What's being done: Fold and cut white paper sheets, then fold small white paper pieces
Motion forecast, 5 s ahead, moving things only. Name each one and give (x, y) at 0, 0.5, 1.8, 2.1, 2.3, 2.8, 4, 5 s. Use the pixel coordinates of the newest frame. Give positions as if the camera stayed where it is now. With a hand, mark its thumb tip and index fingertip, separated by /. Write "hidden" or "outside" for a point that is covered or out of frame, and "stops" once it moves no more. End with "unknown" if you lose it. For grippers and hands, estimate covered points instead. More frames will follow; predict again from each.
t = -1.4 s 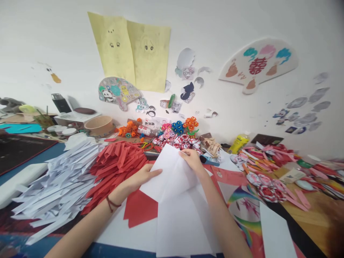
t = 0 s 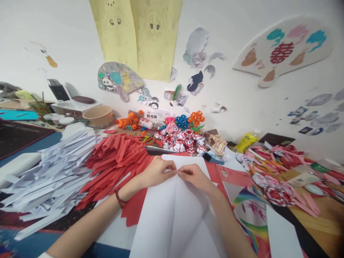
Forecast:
white paper sheet folded into a triangle: (180, 208) (177, 206) (179, 202) (189, 205) (184, 201) (183, 198) (179, 193) (183, 197)
left hand: (176, 172)/(175, 174) (175, 174)/(175, 178) (165, 159)/(165, 169) (162, 176)/(165, 174) (156, 193)/(164, 181) (154, 170)/(153, 174) (163, 163)/(160, 165) (161, 163)/(160, 167)
right hand: (177, 172)/(178, 179) (175, 176)/(177, 183) (182, 168)/(182, 173) (194, 164)/(193, 172) (191, 165)/(190, 172) (186, 166)/(186, 172) (180, 166)/(179, 168) (180, 164)/(181, 167)

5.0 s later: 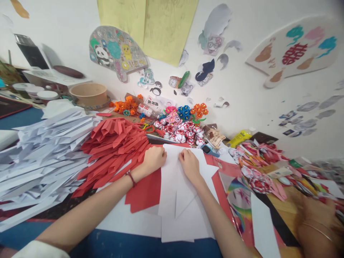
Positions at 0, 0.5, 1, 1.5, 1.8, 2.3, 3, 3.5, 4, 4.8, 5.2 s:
white paper sheet folded into a triangle: (184, 185) (184, 185) (184, 186) (183, 187) (184, 187) (184, 187) (184, 185) (189, 172) (183, 178) stops
left hand: (164, 152)/(162, 156) (164, 153)/(161, 157) (164, 152)/(160, 159) (164, 157)/(159, 163) (164, 158)/(159, 163) (163, 159)/(158, 165) (165, 155)/(161, 161) (164, 153)/(161, 159) (163, 155)/(159, 160) (163, 157)/(157, 163) (166, 163)/(156, 167)
right hand: (181, 154)/(182, 157) (182, 154)/(182, 156) (182, 154)/(182, 156) (182, 155)/(182, 160) (182, 155)/(182, 159) (182, 155)/(182, 159) (190, 154)/(188, 160) (196, 145)/(197, 146) (183, 154)/(182, 159) (183, 152)/(182, 156) (181, 156)/(181, 161)

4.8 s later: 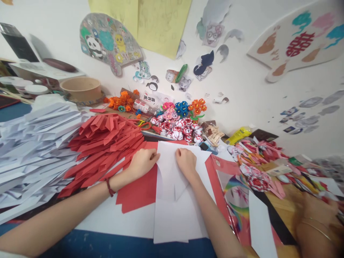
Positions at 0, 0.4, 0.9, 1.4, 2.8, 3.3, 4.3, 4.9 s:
white paper sheet folded into a triangle: (180, 176) (179, 177) (180, 177) (180, 177) (182, 178) (182, 178) (185, 161) (188, 161)
left hand: (158, 154)/(151, 161) (161, 161)/(151, 165) (159, 160)/(150, 167) (158, 162)/(148, 169) (160, 172)/(147, 177) (160, 173)/(145, 177) (156, 182)/(143, 183) (156, 186)/(143, 186)
right hand: (180, 150)/(179, 154) (177, 154)/(177, 159) (177, 154)/(177, 159) (177, 153)/(177, 158) (177, 155)/(177, 160) (177, 155)/(177, 160) (177, 189)/(178, 171) (179, 190)/(178, 171)

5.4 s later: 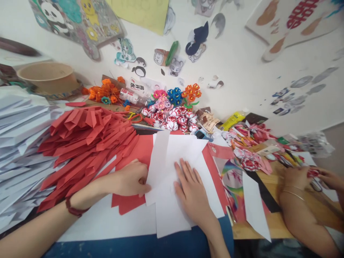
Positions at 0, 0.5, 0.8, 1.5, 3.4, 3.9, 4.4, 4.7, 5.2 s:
white paper sheet folded into a triangle: (184, 153) (185, 155) (183, 156) (182, 156) (184, 163) (189, 159) (244, 145) (240, 138) (198, 142)
rectangular white paper strip: (157, 167) (158, 166) (156, 166) (157, 165) (79, 127) (1, 108) (153, 135) (187, 187) (213, 184)
left hand: (147, 186)/(140, 190) (151, 183)/(139, 190) (151, 181)/(142, 192) (152, 180)/(142, 190) (53, 123)/(40, 141) outside (143, 147)/(143, 155) (185, 187)/(176, 194) (181, 218)/(190, 191)
right hand: (177, 181)/(176, 163) (201, 161)/(202, 150) (202, 150)/(202, 143) (196, 154)/(200, 144) (175, 196)/(173, 173) (188, 185)/(178, 181) (261, 146)/(252, 157) (326, 107)/(312, 126) (241, 108)/(237, 113)

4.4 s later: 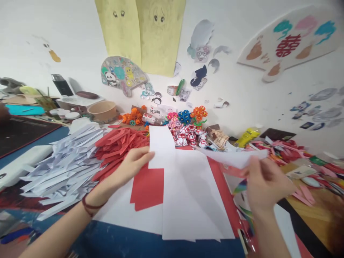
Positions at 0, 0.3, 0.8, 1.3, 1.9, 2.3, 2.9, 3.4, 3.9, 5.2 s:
white paper sheet folded into a triangle: (236, 158) (225, 150) (198, 154) (173, 153) (182, 148) (183, 149) (180, 157) (181, 158) (181, 158) (177, 153)
rectangular white paper strip: (162, 148) (192, 197) (219, 198) stops
left hand: (154, 154)/(154, 161) (189, 195)/(181, 201) (180, 214)/(191, 197) (169, 160)/(172, 164) (168, 174)/(165, 180) (166, 170)/(162, 178) (167, 170)/(160, 176) (169, 170)/(164, 178) stops
right hand: (250, 159)/(245, 169) (277, 127)/(276, 140) (228, 127)/(228, 131) (178, 161)/(180, 170) (180, 163)/(185, 171) (183, 161)/(187, 168) (170, 168)/(172, 175) (167, 173)/(167, 179) (168, 173)/(169, 179) (180, 160)/(180, 167)

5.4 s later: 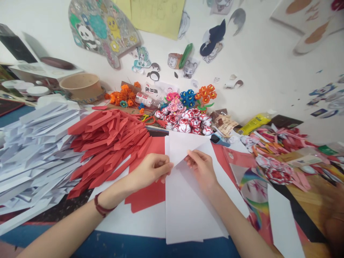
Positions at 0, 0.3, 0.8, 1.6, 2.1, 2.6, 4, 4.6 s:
white paper sheet folded into a triangle: (183, 145) (183, 145) (187, 141) (198, 143) (202, 145) (196, 150) (219, 129) (219, 133)
left hand: (177, 165)/(168, 176) (178, 165)/(168, 176) (180, 167)/(170, 178) (182, 176)/(170, 185) (183, 178)/(172, 187) (182, 177)/(170, 187) (177, 165)/(180, 168) (175, 166)/(170, 172)
right hand: (188, 151)/(188, 158) (191, 149)/(190, 154) (199, 146)/(201, 147) (226, 141)/(230, 144) (236, 142)/(240, 145) (239, 143)/(242, 148) (209, 144)/(203, 147) (187, 154)/(187, 162)

